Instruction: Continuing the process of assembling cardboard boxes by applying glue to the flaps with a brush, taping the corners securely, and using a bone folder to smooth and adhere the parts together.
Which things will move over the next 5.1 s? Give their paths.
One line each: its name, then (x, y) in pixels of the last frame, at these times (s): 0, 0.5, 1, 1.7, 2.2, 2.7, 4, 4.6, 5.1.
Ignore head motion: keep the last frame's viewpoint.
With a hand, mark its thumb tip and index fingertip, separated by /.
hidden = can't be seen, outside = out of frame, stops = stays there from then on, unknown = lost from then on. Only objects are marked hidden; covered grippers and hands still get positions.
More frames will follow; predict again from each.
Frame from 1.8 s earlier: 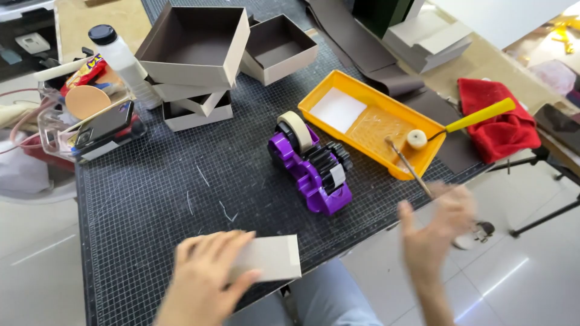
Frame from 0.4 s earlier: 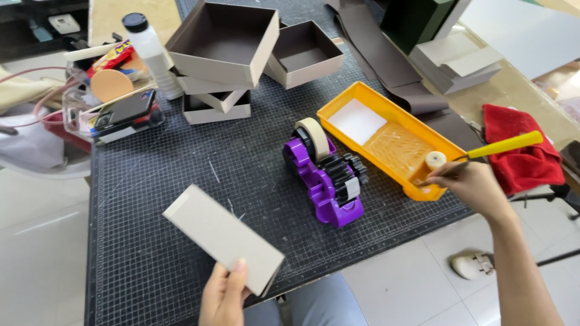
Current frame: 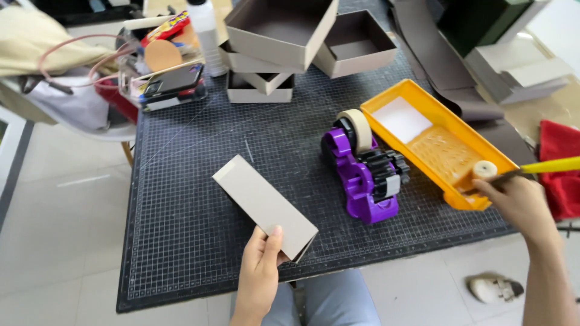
wooden glue brush: (497, 181) (382, 274) (374, 276) (351, 286) (365, 287) (365, 281) (369, 278) (379, 269) (347, 296)
right hand: (477, 183)/(479, 187) (374, 274)/(371, 261) (361, 272)/(360, 265) (345, 293)/(344, 286) (350, 286)/(348, 278) (362, 281)/(358, 275) (352, 272)/(351, 269) (358, 258)/(357, 258) (331, 291)/(333, 287)

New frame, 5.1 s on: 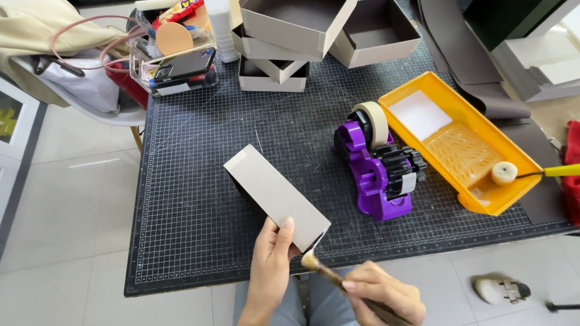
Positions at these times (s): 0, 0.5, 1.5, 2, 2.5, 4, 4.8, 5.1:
gray cardboard box with dark lining: (276, 199) (276, 201) (276, 225) (278, 224) (279, 224) (268, 223) (272, 220) (277, 219)
wooden glue brush: (358, 294) (356, 239) (357, 240) (357, 240) (359, 241) (533, 197) (544, 189) (414, 238)
left hand: (288, 221)/(300, 208) (305, 219)/(310, 199) (340, 252)/(328, 216) (341, 253)/(328, 216) (340, 254)/(328, 215) (331, 238)/(315, 215) (335, 236)/(319, 213) (338, 235)/(322, 211)
right hand: (342, 288)/(344, 285) (329, 269)/(343, 216) (333, 254)/(336, 224) (333, 254)/(338, 224) (335, 254)/(339, 224) (511, 185)/(505, 185) (525, 167)/(509, 168) (387, 233)/(383, 225)

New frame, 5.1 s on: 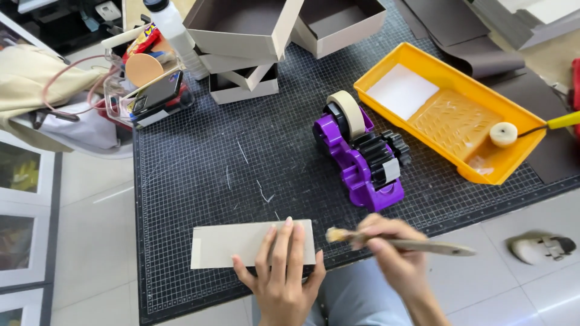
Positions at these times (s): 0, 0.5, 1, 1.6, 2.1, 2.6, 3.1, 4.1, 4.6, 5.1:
gray cardboard box with dark lining: (252, 245) (255, 245) (254, 247) (254, 245) (254, 245) (248, 246) (247, 249) (261, 247) (266, 251) (268, 250)
wooden glue brush: (399, 244) (389, 247) (386, 264) (381, 220) (381, 224) (395, 266) (488, 188) (481, 185) stops
short strip of masking tape: (391, 170) (391, 170) (391, 170) (391, 170) (391, 170) (391, 170) (391, 170) (349, 245) (346, 252) (346, 251)
left hand: (320, 250)/(299, 228) (320, 249)/(302, 227) (320, 251)/(301, 228) (321, 252)/(302, 229) (319, 249)/(300, 227) (316, 255)/(296, 229) (313, 254)/(296, 229) (317, 266)/(318, 257) (321, 263)/(321, 276) (318, 262)/(325, 272)
right hand: (370, 242)/(363, 234) (362, 244)/(350, 235) (358, 274)/(345, 271) (347, 220)/(343, 211) (348, 225)/(341, 217) (359, 276)/(348, 271) (523, 177)/(488, 156) (351, 246)/(347, 246) (346, 252)/(349, 260) (347, 251)/(350, 257)

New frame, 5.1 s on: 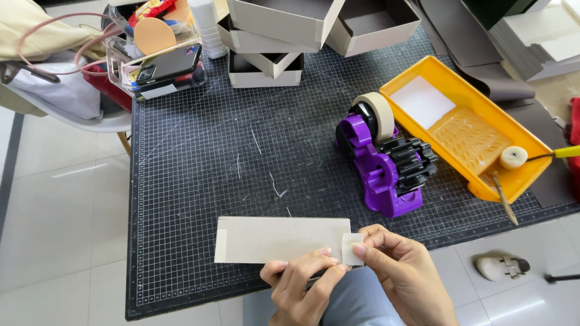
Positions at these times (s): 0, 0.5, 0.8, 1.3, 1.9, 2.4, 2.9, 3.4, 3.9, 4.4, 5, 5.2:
left hand: (334, 256)/(342, 267) (333, 256)/(345, 263) (334, 258)/(346, 262) (334, 256)/(345, 261) (336, 253)/(345, 260) (338, 252)/(350, 260) (340, 253)/(351, 261) (342, 257)/(352, 262) (342, 257)/(352, 264) (343, 261)/(353, 266) (327, 264)/(325, 277) (327, 259)/(335, 273)
right hand: (358, 249)/(361, 255) (356, 247)/(363, 254) (358, 248)/(363, 253) (357, 248)/(363, 253) (359, 248)/(365, 252) (359, 248)/(365, 252) (359, 248)/(368, 252) (350, 236)/(364, 243) (350, 233)/(366, 242) (347, 238)/(352, 206) (339, 269)/(343, 228) (340, 258)/(346, 234)

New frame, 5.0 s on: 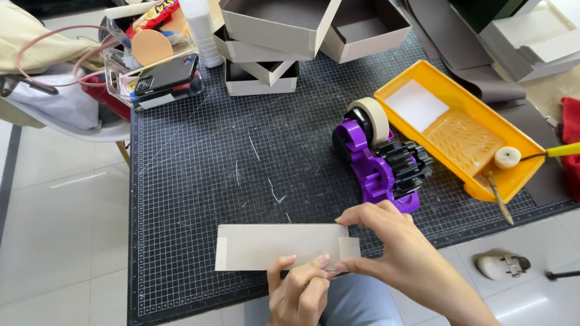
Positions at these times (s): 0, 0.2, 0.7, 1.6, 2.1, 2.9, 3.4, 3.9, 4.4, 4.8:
gray cardboard box with dark lining: (282, 248) (283, 251) (285, 244) (271, 239) (270, 237) (273, 234) (272, 240) (268, 243) (282, 185) (283, 170)
short strip of masking tape: (349, 250) (351, 254) (352, 251) (332, 244) (330, 243) (333, 242) hidden hidden hidden hidden
left hand: (325, 269)/(323, 282) (324, 264)/(333, 278) (346, 252)/(346, 261) (337, 250)/(335, 268) (337, 248)/(334, 263) (339, 242)/(338, 256) (336, 260)/(332, 262) (333, 257)/(328, 270) (301, 182)/(308, 158) (285, 211)/(277, 231)
right hand: (337, 274)/(341, 232) (338, 262)/(343, 238) (352, 215)/(355, 199) (339, 237)/(338, 261) (332, 241)/(326, 245) (337, 240)/(331, 235) (367, 229)/(347, 225) (562, 172)/(572, 181) (571, 177)/(564, 170) (500, 203)/(504, 177)

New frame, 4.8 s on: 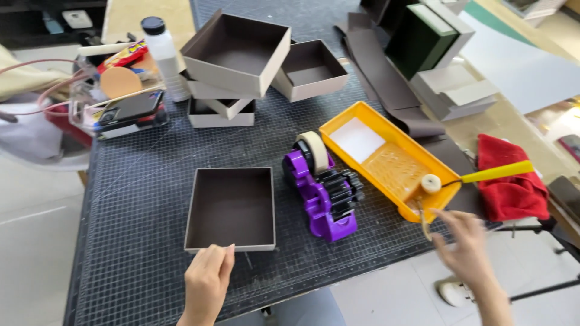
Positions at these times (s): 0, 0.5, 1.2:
gray cardboard box with dark lining: (232, 208) (225, 208) (233, 233)
wooden glue brush: (423, 219) (454, 190) (441, 199)
left hand: (232, 249)/(223, 270) (250, 264)/(249, 234) (236, 270)/(253, 271)
right hand: (435, 235)/(435, 211) (437, 190)/(433, 193) (432, 187)/(432, 197)

